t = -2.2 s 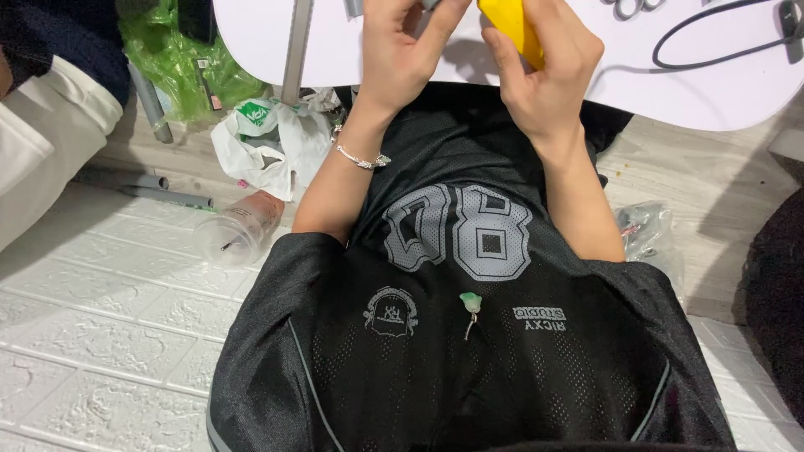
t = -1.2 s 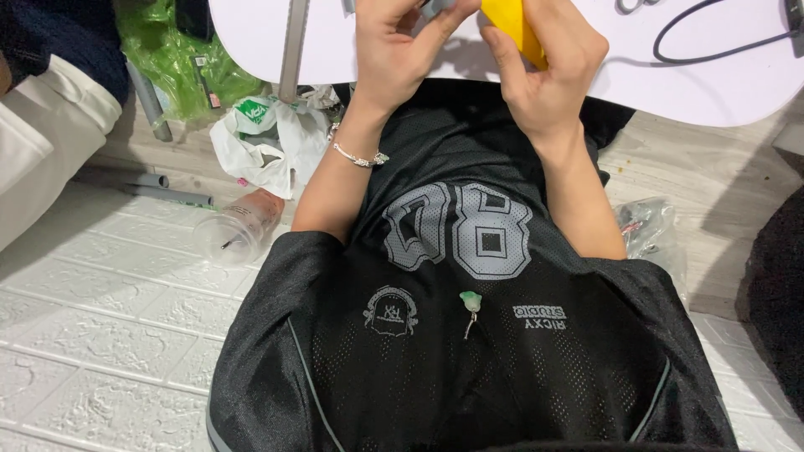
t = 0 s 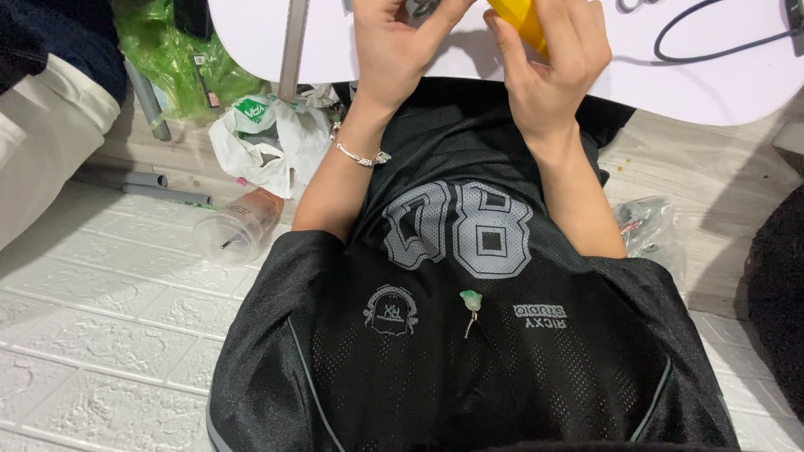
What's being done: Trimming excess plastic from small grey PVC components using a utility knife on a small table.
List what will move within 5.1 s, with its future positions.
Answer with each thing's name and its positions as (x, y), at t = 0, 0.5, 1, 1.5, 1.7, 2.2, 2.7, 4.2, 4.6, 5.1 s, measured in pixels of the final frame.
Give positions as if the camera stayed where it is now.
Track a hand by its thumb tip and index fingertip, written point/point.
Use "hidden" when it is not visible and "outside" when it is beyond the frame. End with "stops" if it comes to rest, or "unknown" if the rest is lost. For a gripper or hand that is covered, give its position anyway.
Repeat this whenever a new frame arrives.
grey PVC ring cluster: (421, 6) (409, 2) (428, 2) (447, 2) (418, 1) hidden hidden (463, 5) (464, 5) (450, 1)
left hand: (464, 1)/outside outside outside outside outside (468, 4)/outside outside outside outside (484, 9)/outside
right hand: (483, 15)/outside (482, 20)/outside (487, 21)/outside (484, 23)/outside (489, 23)/outside (498, 12)/outside (496, 9)/outside (502, 19)/outside (495, 24)/outside (494, 23)/outside

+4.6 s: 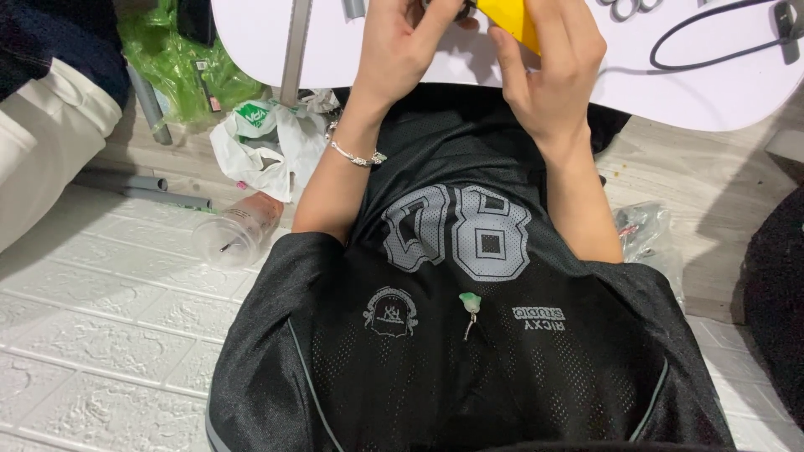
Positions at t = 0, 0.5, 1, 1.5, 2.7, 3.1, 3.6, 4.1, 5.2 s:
grey PVC ring cluster: (462, 9) (448, 5) (440, 8) (447, 8) hidden hidden (461, 6) hidden hidden
left hand: outside (482, 13)/outside (482, 16)/outside (478, 15)/outside (463, 6)/outside (466, 10)/outside (475, 14)/outside (485, 17)/outside (486, 18)/(472, 1)

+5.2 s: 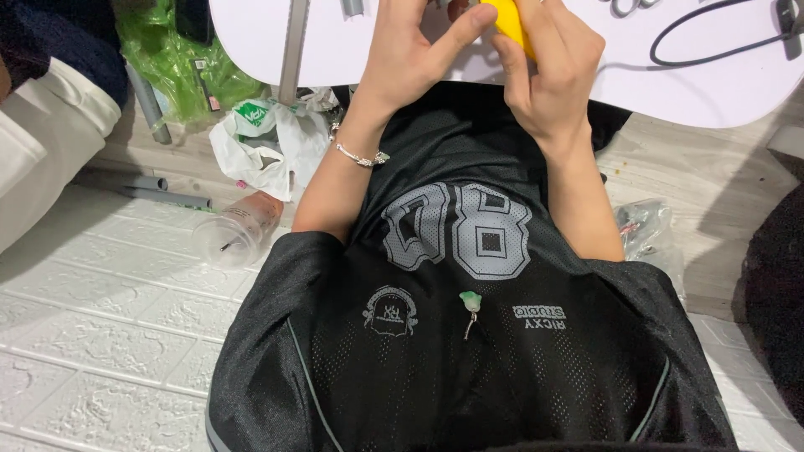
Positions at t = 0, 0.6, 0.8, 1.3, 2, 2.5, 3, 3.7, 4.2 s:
yellow utility knife: (511, 23) (517, 23) (518, 23) (520, 23) (521, 22) (521, 17) (521, 9) outside outside
grey PVC ring cluster: hidden (441, 6) (440, 7) (437, 10) (430, 15) (442, 4) outside outside hidden
left hand: (488, 17)/outside (485, 14)/outside (482, 12)/outside (484, 15)/(480, 3) (488, 13)/(474, 16) (494, 8)/(486, 2) (506, 6)/outside outside outside
right hand: (487, 32)/outside (493, 29)/outside (493, 28)/outside (492, 24)/outside (500, 20)/outside (501, 18)/outside (509, 12)/outside outside outside

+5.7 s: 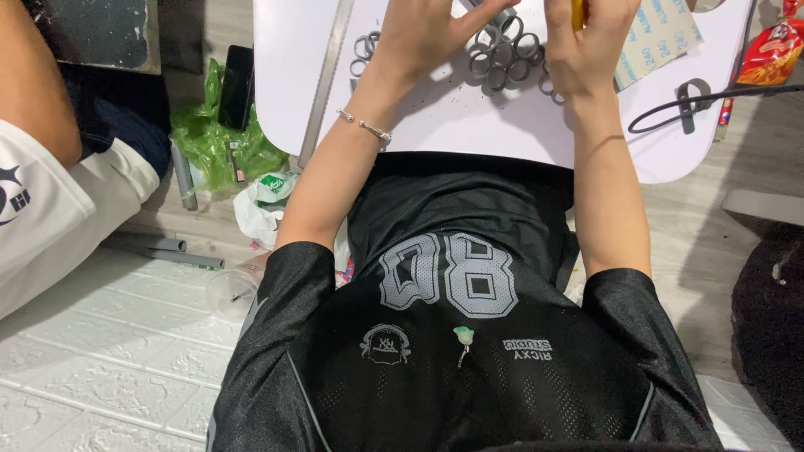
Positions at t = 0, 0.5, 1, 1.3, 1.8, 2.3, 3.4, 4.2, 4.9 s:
yellow utility knife: (578, 13) (568, 4) outside outside outside (516, 21) outside outside (723, 70)
grey PVC ring cluster: hidden hidden outside outside (498, 29) (471, 55) (520, 3) (652, 34) (538, 76)
right hand: outside/(562, 16) outside/(542, 5) outside outside (514, 16)/(511, 22) (489, 49)/(491, 53) outside (684, 10)/outside (669, 115)/outside

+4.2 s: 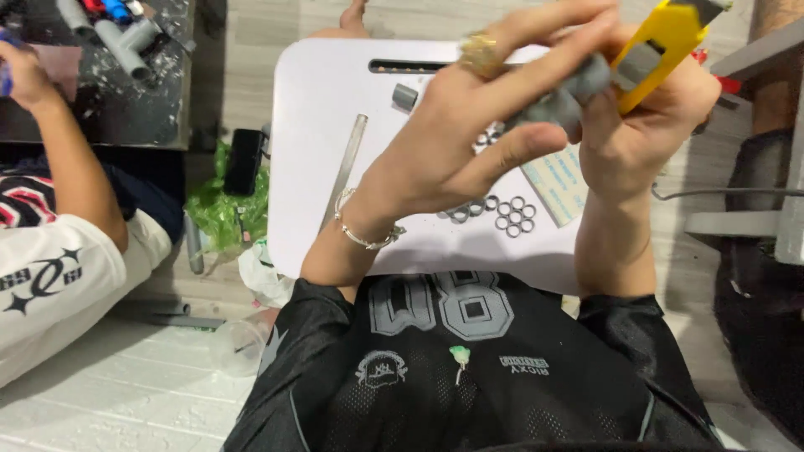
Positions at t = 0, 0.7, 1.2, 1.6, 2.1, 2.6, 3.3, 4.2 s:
yellow utility knife: (656, 53) (607, 116) (560, 140) (560, 140) (564, 144) (551, 166) (554, 165) (575, 149)
grey PVC ring cluster: (563, 98) (485, 124) (479, 129) (480, 129) (476, 144) (483, 138) (480, 136) (486, 132)
left hand: (578, 139)/(606, 42) (517, 168)/(549, 81) (569, 212)/(524, 93) (567, 184)/(531, 97) (557, 186)/(528, 113) (577, 214)/(535, 108) (576, 209)/(532, 108) (582, 192)/(537, 93)
right hand: (580, 83)/(586, 48) (577, 145)/(602, 32) (518, 162)/(554, 72) (495, 163)/(558, 74) (498, 163)/(568, 89) (505, 191)/(544, 106) (506, 191)/(546, 105) (518, 180)/(568, 88)

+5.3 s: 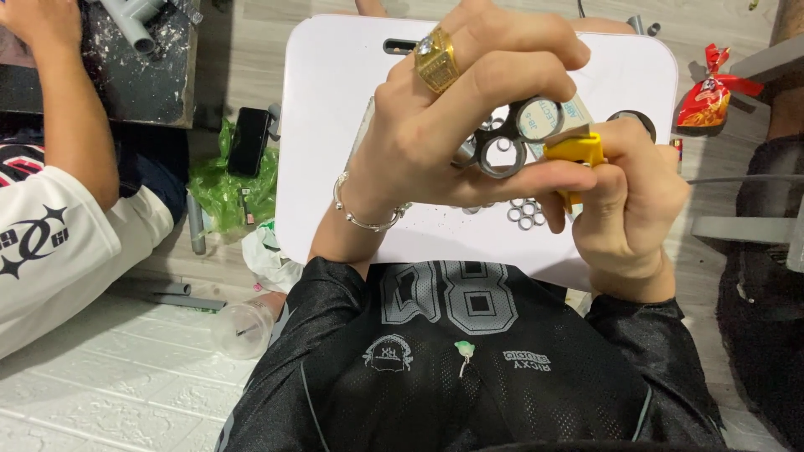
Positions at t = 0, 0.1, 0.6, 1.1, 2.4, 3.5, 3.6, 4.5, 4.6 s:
yellow utility knife: (577, 156) (577, 156) (572, 149) (564, 155) (580, 172) (580, 163) (583, 158) (577, 173) (570, 175)
grey PVC ring cluster: (505, 129) (504, 132) (502, 127) (500, 130) (501, 149) (508, 141) (508, 139) (504, 147) (497, 148)
left hand: (608, 172)/(567, 101) (607, 174)/(569, 104) (603, 160)/(562, 105) (600, 167)/(562, 109) (599, 199)/(568, 119) (582, 228)/(595, 96) (574, 218)/(607, 95) (581, 264)/(595, 98) (585, 255)/(580, 98)
right hand: (601, 174)/(561, 151) (602, 174)/(559, 152) (593, 171)/(557, 154) (582, 165)/(541, 168) (513, 188)/(566, 114) (550, 170)/(585, 99) (545, 168)/(587, 95) (542, 192)/(567, 108) (537, 191)/(559, 112)

